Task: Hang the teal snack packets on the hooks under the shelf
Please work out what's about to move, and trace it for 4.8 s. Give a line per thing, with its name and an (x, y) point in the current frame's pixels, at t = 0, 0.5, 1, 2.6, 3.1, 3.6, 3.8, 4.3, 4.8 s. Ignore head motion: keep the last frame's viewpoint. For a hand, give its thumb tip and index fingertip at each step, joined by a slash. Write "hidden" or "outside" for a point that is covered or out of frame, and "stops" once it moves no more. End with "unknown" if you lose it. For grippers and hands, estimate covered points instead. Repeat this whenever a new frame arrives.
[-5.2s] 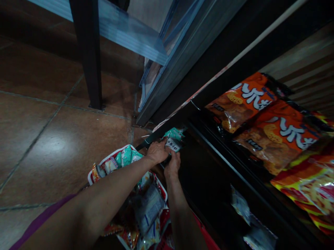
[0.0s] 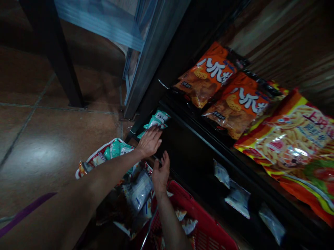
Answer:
teal and white snack packet: (121, 150) (121, 150) (121, 150) (121, 150) (121, 150) (124, 157) (129, 157) (146, 158) (163, 171)
left hand: (161, 141)/(164, 132) (163, 176)/(166, 172) (156, 246)/(159, 237) unknown
right hand: (158, 160)/(165, 152) (176, 214)/(177, 200) outside/(188, 241) (139, 207)/(141, 188) (139, 205)/(141, 188) (139, 205)/(140, 188) (140, 203)/(141, 187) (141, 201)/(143, 185) (191, 196)/(181, 186)

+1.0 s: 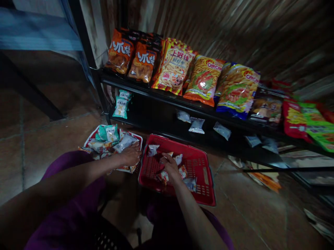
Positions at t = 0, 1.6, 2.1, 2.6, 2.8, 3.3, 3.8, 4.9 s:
teal and white snack packet: (110, 133) (110, 133) (110, 133) (113, 136) (115, 134) (124, 126) (137, 128) (145, 130)
right hand: (162, 157)/(161, 154) (126, 150)/(124, 142) (127, 150)/(125, 142) (126, 149)/(124, 142) (126, 148)/(125, 141) (126, 147)/(125, 140) (144, 125)/(142, 125) (157, 130)/(157, 127)

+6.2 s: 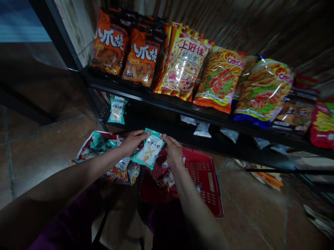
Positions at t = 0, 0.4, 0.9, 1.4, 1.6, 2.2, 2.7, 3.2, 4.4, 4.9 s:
teal and white snack packet: (149, 149) (146, 148) (146, 141) (147, 141) (149, 138) (152, 137) (148, 132) (147, 131) (140, 136) (139, 136)
left hand: (151, 133)/(151, 135) (149, 130)/(146, 136) (144, 126)/(142, 132) (145, 124)/(143, 129) (147, 129)/(145, 133) (150, 139)/(148, 139) (146, 136)/(145, 135) (144, 135)/(143, 135) (137, 120)/(136, 118) (131, 118)/(131, 121)
right hand: (163, 135)/(164, 138) (162, 134)/(161, 137) (146, 145)/(149, 135) (146, 144)/(147, 138) (150, 141)/(151, 136) (152, 138)/(155, 135) (152, 140)/(155, 134) (151, 142)/(154, 142) (149, 144)/(151, 138) (149, 146)/(150, 139)

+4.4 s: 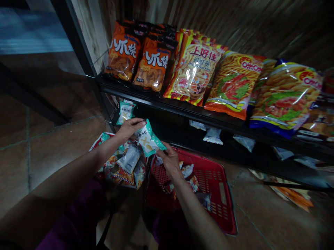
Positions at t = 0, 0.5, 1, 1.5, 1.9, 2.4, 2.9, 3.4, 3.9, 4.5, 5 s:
teal and white snack packet: (148, 140) (147, 140) (148, 140) (148, 142) (148, 143) (149, 143) (151, 143) (157, 140) (156, 133) (151, 136) (151, 136)
left hand: (146, 124)/(145, 121) (140, 121)/(140, 124) (139, 120)/(139, 124) (139, 122)/(140, 124) (140, 124)/(140, 127) (141, 125)/(141, 127) (142, 125)/(143, 125) (145, 128)/(145, 127) (152, 124)/(151, 127) (150, 123)/(147, 126) (147, 123)/(146, 125)
right hand: (157, 149)/(159, 142) (156, 150)/(157, 143) (159, 149)/(159, 145) (157, 146)/(157, 145) (159, 146)/(158, 149) (160, 146)/(158, 149) (162, 148)/(160, 153) (167, 145)/(164, 150) (161, 150)/(155, 142) (153, 153)/(147, 148) (160, 145)/(164, 137)

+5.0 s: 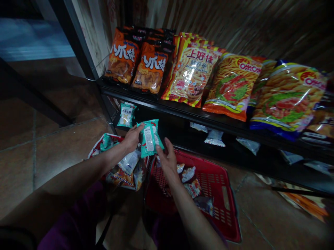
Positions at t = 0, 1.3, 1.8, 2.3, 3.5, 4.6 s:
teal and white snack packet: (150, 138) (156, 135) (157, 139) (160, 146) (159, 148) (158, 141)
left hand: (146, 124)/(145, 126) (154, 135)/(152, 131) (156, 140)/(155, 132) (158, 148)/(160, 135) (159, 148)/(161, 141) (158, 141)/(158, 136)
right hand: (158, 146)/(163, 139) (161, 146)/(161, 142) (167, 143)/(165, 140) (170, 142)/(169, 139) (174, 143)/(173, 143) (165, 144)/(165, 140)

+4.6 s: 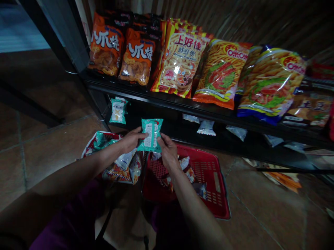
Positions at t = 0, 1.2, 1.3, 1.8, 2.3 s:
teal and white snack packet: (151, 135) (147, 133) (147, 133) (146, 130) (158, 130)
left hand: (150, 135)/(151, 130) (147, 129)/(145, 128) (147, 129)/(144, 128) (145, 126)/(139, 126) (144, 123)/(144, 126)
right hand: (158, 137)/(158, 134) (156, 140)/(157, 130) (154, 142)/(152, 132) (140, 153)/(145, 133) (162, 138)/(163, 130)

